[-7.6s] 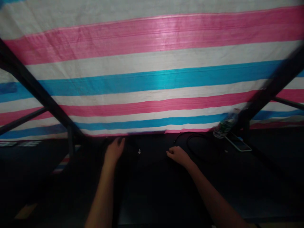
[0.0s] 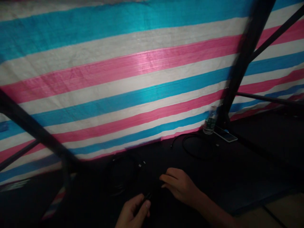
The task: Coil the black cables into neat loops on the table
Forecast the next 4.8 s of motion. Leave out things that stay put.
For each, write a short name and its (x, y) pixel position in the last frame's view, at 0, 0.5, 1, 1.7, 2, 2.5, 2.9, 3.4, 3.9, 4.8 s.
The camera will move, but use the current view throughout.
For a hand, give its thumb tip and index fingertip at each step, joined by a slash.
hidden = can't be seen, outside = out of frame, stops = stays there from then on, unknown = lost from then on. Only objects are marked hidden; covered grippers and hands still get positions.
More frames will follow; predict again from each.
long black cable: (154, 189) (154, 170) (157, 168) (154, 184) (156, 178) (156, 159) (155, 168) (155, 183) (159, 159) (155, 171)
left hand: (150, 199)/(148, 213) (135, 189)/(139, 203) (141, 184)/(146, 184) (146, 186)/(149, 188) (151, 186)/(150, 183) (133, 190)/(134, 189) (134, 187)/(137, 192) (148, 188)/(150, 194) (135, 186)/(136, 195) (144, 193)/(141, 197)
right hand: (163, 182)/(160, 180) (176, 159)/(171, 156) (181, 164)/(170, 155) (164, 184)/(157, 174) (168, 172)/(159, 170) (181, 158)/(178, 158) (174, 171)/(169, 168) (164, 186)/(161, 185) (186, 155)/(189, 166) (181, 171)/(176, 182)

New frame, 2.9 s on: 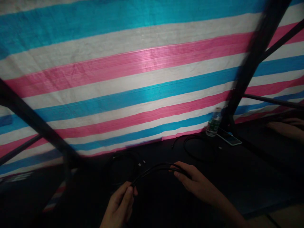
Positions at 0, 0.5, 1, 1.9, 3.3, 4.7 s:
long black cable: (154, 168) (154, 184) (159, 160) (155, 172) (161, 191) (143, 196)
left hand: (133, 186)/(135, 191) (147, 189)/(149, 194) (134, 186)/(134, 195) (142, 193)/(139, 196) (155, 194)/(153, 208) (120, 179)/(124, 181)
right hand: (174, 173)/(169, 169) (163, 188)/(160, 187) (188, 158)/(190, 168) (182, 174)/(176, 185) (169, 172)/(171, 181) (155, 169)/(156, 162)

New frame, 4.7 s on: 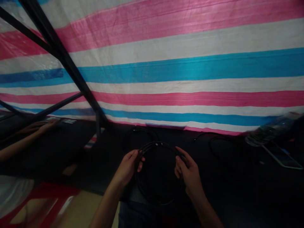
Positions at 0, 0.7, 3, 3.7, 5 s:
long black cable: (159, 172) (138, 145) (140, 143) stops
loosely looped black cable: (229, 153) (229, 153) (198, 157) (190, 165) (189, 166)
left hand: (140, 150)/(143, 153) (125, 132)/(127, 130) (195, 178)/(199, 176) (184, 186)/(189, 182) (184, 184)/(189, 181)
right hand: (176, 155)/(176, 148) (150, 144)/(149, 135) (291, 153)/(291, 154) (284, 160)/(283, 152) (285, 155)/(287, 160)

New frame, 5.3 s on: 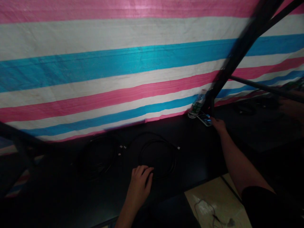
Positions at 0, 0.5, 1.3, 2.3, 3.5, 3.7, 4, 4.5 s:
right hand: (210, 118)/(211, 121) (202, 121)/(208, 117) (202, 121)/(207, 115) (197, 116)/(202, 113) (197, 116)/(201, 113) (197, 116)/(201, 113) (197, 116)/(201, 113) (196, 116)/(200, 111)

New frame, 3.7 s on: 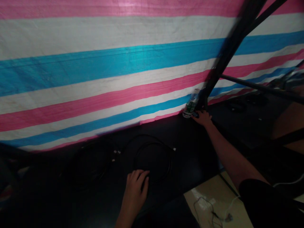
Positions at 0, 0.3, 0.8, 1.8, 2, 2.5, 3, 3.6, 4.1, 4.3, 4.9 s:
right hand: (192, 116)/(196, 112) (192, 116)/(196, 113) (191, 115)/(194, 110) (190, 116)/(195, 109) (190, 116)/(195, 109) (190, 117)/(194, 110) (191, 117)/(197, 109) (196, 121)/(203, 115) stops

